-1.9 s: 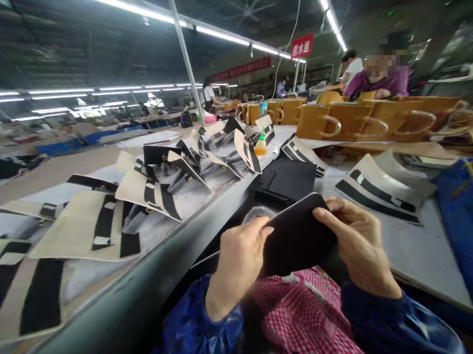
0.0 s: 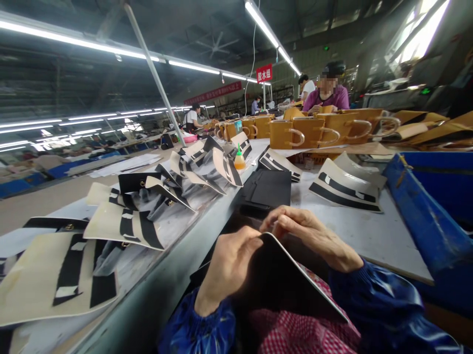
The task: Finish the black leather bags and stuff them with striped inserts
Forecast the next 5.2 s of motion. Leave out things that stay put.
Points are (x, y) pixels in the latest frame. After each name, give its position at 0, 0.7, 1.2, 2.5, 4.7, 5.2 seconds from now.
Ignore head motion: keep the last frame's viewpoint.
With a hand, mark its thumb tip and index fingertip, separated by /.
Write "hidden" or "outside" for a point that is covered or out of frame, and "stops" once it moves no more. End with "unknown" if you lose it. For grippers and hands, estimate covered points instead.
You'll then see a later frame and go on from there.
black bag panel with wrapped handle: (272, 280) (241, 256) (242, 267) (239, 260) hidden hidden
left hand: (261, 237)/(262, 251) (224, 244)/(216, 218) (217, 238)/(212, 228) (191, 235)/(193, 239) (209, 235)/(217, 246) (227, 240)/(237, 243)
right hand: (274, 218)/(264, 229) (259, 223)/(259, 226) (233, 237)/(239, 233) (266, 230)/(269, 225) (308, 191)/(303, 192) (270, 203)/(270, 198)

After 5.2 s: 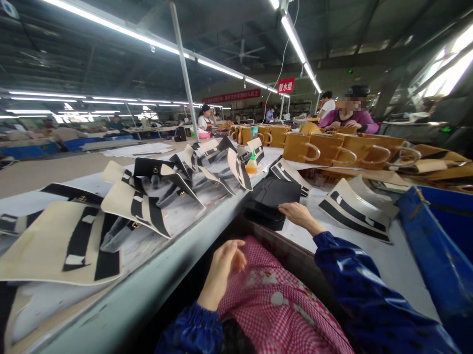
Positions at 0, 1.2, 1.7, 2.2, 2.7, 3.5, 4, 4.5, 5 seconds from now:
cream striped bag panel with handle: (7, 310) (7, 310) (150, 275) (226, 256) (273, 244) (239, 276) (238, 286) (239, 296) (246, 300)
black leather lining sheet: (276, 194) hidden hidden (285, 316) (281, 303) (271, 301) (269, 302) (264, 304) (262, 304)

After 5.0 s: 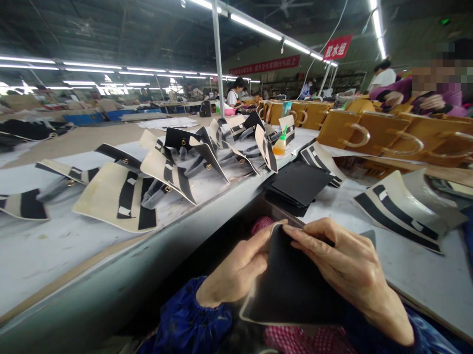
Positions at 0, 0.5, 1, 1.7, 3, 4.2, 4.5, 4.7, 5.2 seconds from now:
cream striped bag panel with handle: (266, 270) (271, 273) (284, 278) (287, 261) (279, 255) (290, 237) (298, 237) (301, 237) (305, 243)
black leather lining sheet: (302, 278) (300, 278) (295, 283) (291, 268) (280, 262) (288, 240) (297, 243) (301, 241) (305, 246)
left hand: (272, 257)/(285, 219) (270, 257)/(288, 223) (277, 236)/(284, 235) (255, 238)/(264, 237) (239, 249)/(254, 241) (225, 221)/(224, 216) (259, 234)/(266, 229) (268, 229)/(272, 230) (267, 239)/(272, 241)
right hand: (306, 236)/(285, 229) (301, 237)/(282, 226) (292, 239)/(277, 228) (299, 229)/(304, 225) (299, 224)/(292, 221) (351, 230)/(346, 226) (334, 235)/(336, 240) (335, 229)/(337, 233) (341, 214)/(345, 225)

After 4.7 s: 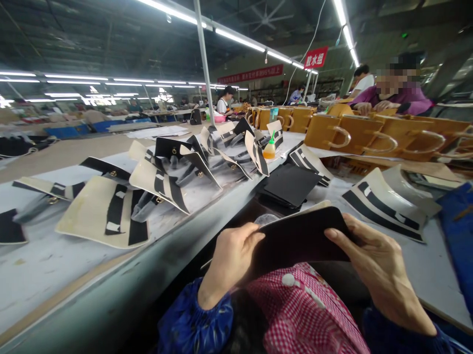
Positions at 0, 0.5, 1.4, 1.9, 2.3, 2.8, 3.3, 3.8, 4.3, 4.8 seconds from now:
cream striped bag panel with handle: (292, 238) (293, 244) (292, 237) (294, 248) (298, 250) (300, 267) (259, 265) (267, 228) (242, 206) (253, 222)
black leather lining sheet: (292, 242) (295, 247) (294, 241) (297, 251) (299, 254) (301, 270) hidden hidden hidden hidden
left hand: (261, 233)/(265, 233) (259, 244)/(264, 244) (264, 232)/(269, 234) (272, 238)/(275, 246) (284, 229)/(289, 240) (288, 225)/(284, 239) (226, 203)/(266, 203) (236, 239)/(234, 208) (241, 222)/(241, 217) unknown
right hand: (322, 228)/(324, 231) (325, 214)/(331, 223) (320, 219)/(327, 231) (319, 219)/(324, 235) (304, 225)/(317, 236) (312, 214)/(303, 234) (287, 220)/(283, 226) (302, 208)/(300, 215) (281, 205)/(286, 198) (293, 206)/(286, 216)

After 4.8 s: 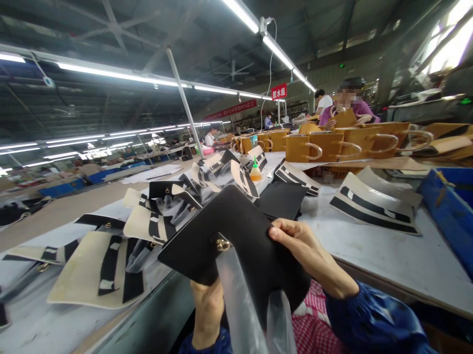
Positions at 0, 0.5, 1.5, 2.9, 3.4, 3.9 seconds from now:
cream striped bag panel with handle: (238, 251) (234, 243) (237, 247) (305, 283) hidden hidden
right hand: (267, 228)/(269, 238) (265, 215)/(272, 233) (271, 205)/(266, 212) (367, 251)/(360, 249) unknown

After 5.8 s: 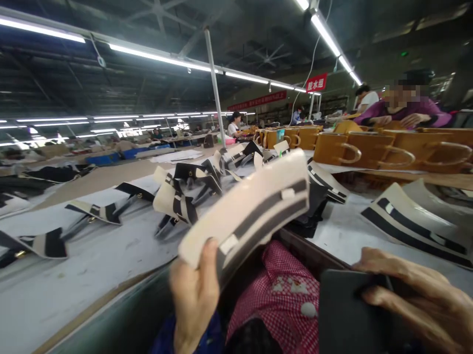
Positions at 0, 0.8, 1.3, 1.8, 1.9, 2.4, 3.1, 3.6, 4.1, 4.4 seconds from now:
cream striped bag panel with handle: hidden (271, 273) (276, 284) (276, 287) (276, 287) (295, 306) (303, 319) (294, 296) stops
black leather lining sheet: (356, 313) (312, 297) (313, 298) (308, 297) (307, 296) (306, 310) (312, 320) (304, 297) stops
right hand: (362, 287)/(354, 273) (303, 259)/(292, 251) (306, 257)/(290, 249) (302, 261)/(287, 251) (301, 259)/(286, 250) (295, 262)/(279, 254) (301, 270)/(286, 265) (308, 258)/(312, 253) (305, 254)/(308, 259) (300, 254)/(302, 257)

